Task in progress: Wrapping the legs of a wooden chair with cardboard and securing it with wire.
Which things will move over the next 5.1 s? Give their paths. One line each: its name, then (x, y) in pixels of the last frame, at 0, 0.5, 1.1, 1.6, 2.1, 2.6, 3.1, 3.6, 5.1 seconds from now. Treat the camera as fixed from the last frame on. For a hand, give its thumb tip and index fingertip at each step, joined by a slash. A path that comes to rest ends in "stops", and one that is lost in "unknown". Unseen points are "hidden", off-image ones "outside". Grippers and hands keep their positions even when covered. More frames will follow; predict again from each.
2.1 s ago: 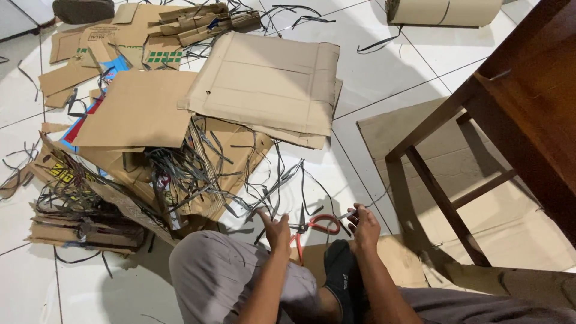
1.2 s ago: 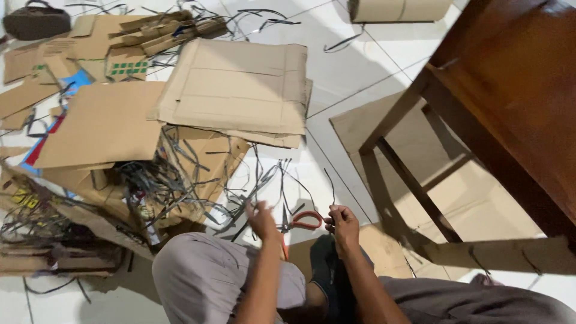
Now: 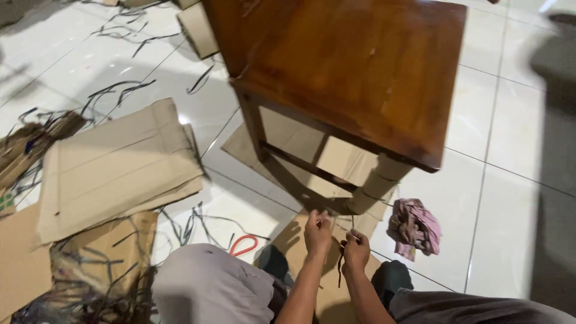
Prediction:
black tie wire: (348, 238) (389, 202) (375, 185) (375, 187) (377, 187) (372, 190) (364, 194) (370, 186) (363, 187)
left hand: (326, 222)/(322, 211) (365, 196)/(361, 194) (355, 197)/(352, 202) (349, 187)/(347, 188) (357, 188)/(355, 189) (349, 182)/(350, 189) (349, 193)/(350, 192) (364, 187)/(368, 189) (356, 194)/(357, 189)
right hand: (349, 234)/(350, 231) (403, 201)/(404, 201) (382, 162)/(385, 166) (380, 162)/(380, 165) (384, 175)/(382, 174) (383, 173)/(384, 177) (373, 196)/(372, 190) (371, 196)/(369, 190) (366, 184)/(369, 187)

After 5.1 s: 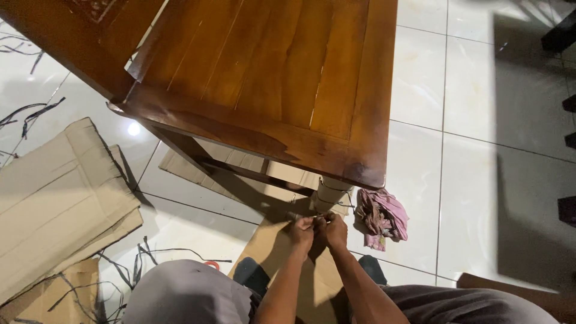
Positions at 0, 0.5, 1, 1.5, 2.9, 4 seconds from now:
black tie wire: (320, 219) (324, 219) (331, 223) (334, 222) (326, 219) (334, 218)
left hand: (313, 227)/(314, 219) (317, 218)/(320, 221) (326, 221)/(327, 220) (331, 220)/(331, 219) (320, 221)/(320, 216) (321, 227)/(324, 227)
right hand: (320, 219)/(326, 219) (328, 231)/(328, 228) (336, 239)/(337, 233) (340, 237)/(341, 233) (332, 221)/(332, 218) (338, 227)/(341, 225)

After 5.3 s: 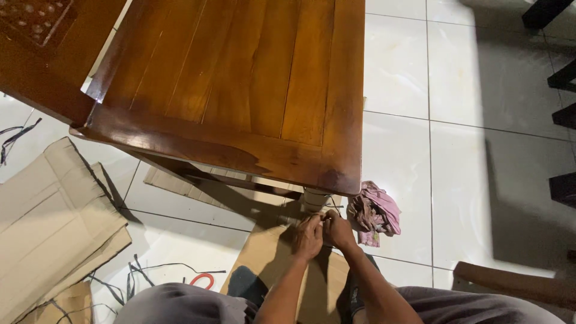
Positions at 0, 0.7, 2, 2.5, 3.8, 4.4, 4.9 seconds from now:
left hand: (318, 222)/(323, 221) (316, 219)/(318, 221) (314, 219)/(315, 217) (322, 214)/(319, 217) (311, 216)/(311, 222) (317, 220)/(317, 220) (315, 218)/(312, 221)

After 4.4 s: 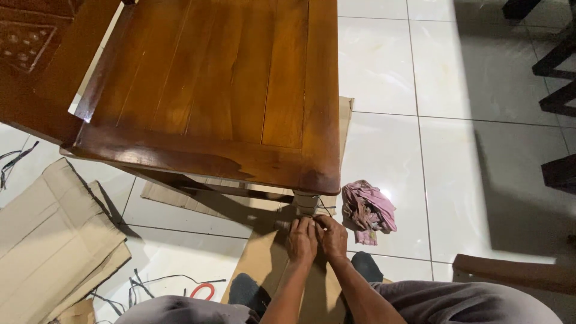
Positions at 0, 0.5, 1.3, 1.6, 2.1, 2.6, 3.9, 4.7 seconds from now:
left hand: (312, 224)/(312, 224) (310, 222)/(307, 225) (311, 222)/(305, 226) (308, 222)/(311, 224) (308, 227)/(310, 226) (310, 226)/(308, 226) (309, 221)/(299, 223) (307, 220)/(311, 220)

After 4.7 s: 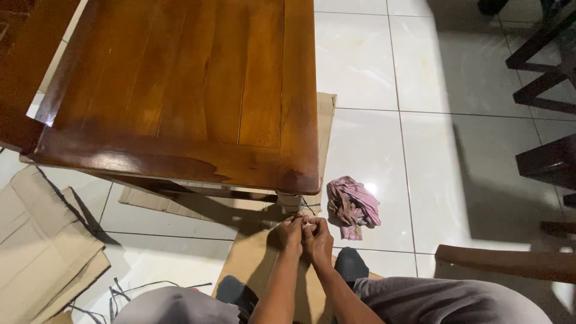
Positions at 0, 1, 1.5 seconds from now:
right hand: (306, 228)/(310, 223) (303, 227)/(301, 236) (302, 234)/(298, 235)

